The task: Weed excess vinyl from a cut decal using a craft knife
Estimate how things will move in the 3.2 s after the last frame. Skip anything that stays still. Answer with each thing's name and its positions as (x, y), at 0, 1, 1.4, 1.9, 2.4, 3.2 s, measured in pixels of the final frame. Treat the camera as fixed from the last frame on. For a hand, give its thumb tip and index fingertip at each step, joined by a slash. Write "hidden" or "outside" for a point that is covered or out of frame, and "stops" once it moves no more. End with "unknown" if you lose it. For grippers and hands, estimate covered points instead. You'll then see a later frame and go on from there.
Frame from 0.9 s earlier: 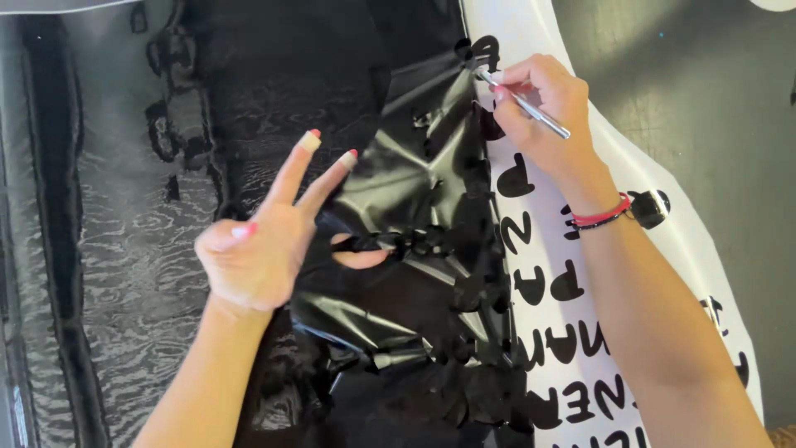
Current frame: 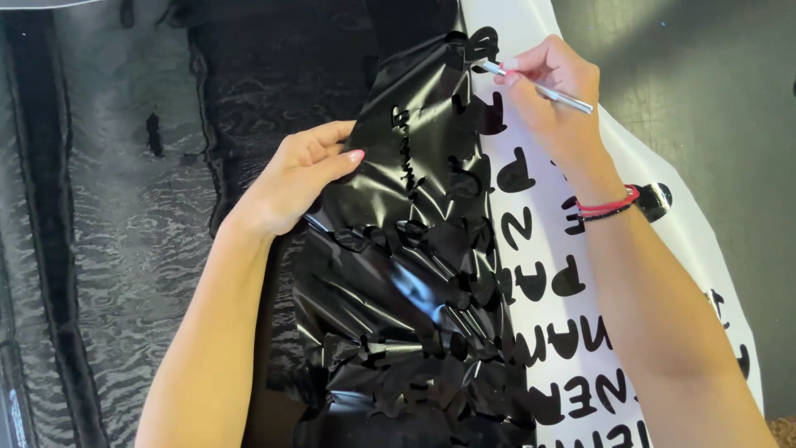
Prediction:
silver craft knife: (537, 88) (526, 53) (481, 74) (519, 63) outside (528, 17)
left hand: (358, 157)/(362, 123) (345, 174)/(347, 90) (352, 171)/(359, 104) (356, 167)/(364, 97) (382, 149)/(398, 67) (391, 145)/(398, 75)
right hand: (508, 72)/(511, 75) (508, 43)/(507, 38) (476, 74)/(473, 65) (513, 53)/(507, 54) outside (508, 11)/(508, 8)

